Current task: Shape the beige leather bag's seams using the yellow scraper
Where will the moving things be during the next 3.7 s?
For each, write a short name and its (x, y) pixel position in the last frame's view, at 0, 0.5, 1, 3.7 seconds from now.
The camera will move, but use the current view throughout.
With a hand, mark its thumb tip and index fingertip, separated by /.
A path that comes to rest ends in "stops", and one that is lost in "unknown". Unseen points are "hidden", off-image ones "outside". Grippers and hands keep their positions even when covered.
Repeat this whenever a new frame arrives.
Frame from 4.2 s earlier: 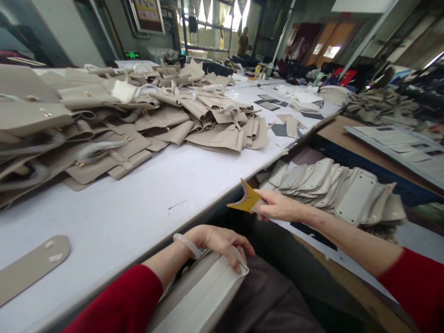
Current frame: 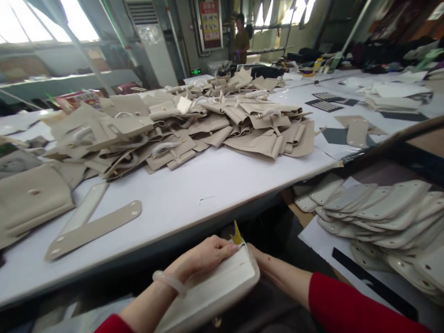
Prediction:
yellow forked scraper: (238, 239) (264, 241) (255, 237) hidden
beige leather bag: (207, 294) (212, 293) (214, 284) (261, 273)
left hand: (239, 248)/(234, 266) (240, 250)/(234, 229) (241, 249)/(244, 230) (277, 271)/(259, 263)
right hand: (233, 239)/(233, 246) (257, 238)/(264, 242) (237, 232)/(248, 230) unknown

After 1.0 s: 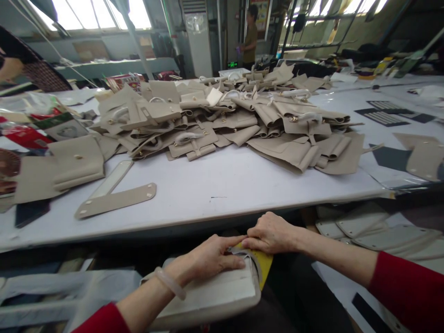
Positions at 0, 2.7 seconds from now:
beige leather bag: (208, 294) (263, 302)
left hand: (244, 265)/(251, 244) (283, 309)/(261, 288)

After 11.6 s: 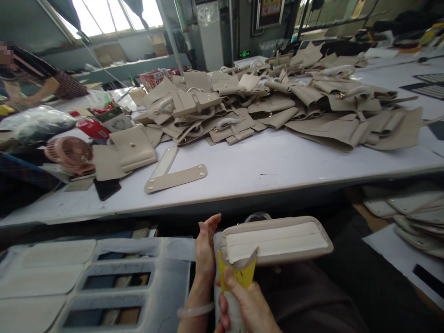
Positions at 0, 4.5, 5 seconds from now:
yellow forked scraper: (237, 282) (300, 161) (300, 161)
beige leather bag: (276, 242) (263, 229) (263, 229)
beige oblong base panel with studs: hidden (389, 276) (287, 253)
right hand: (229, 266)/(215, 288) outside (342, 232)/(339, 248)

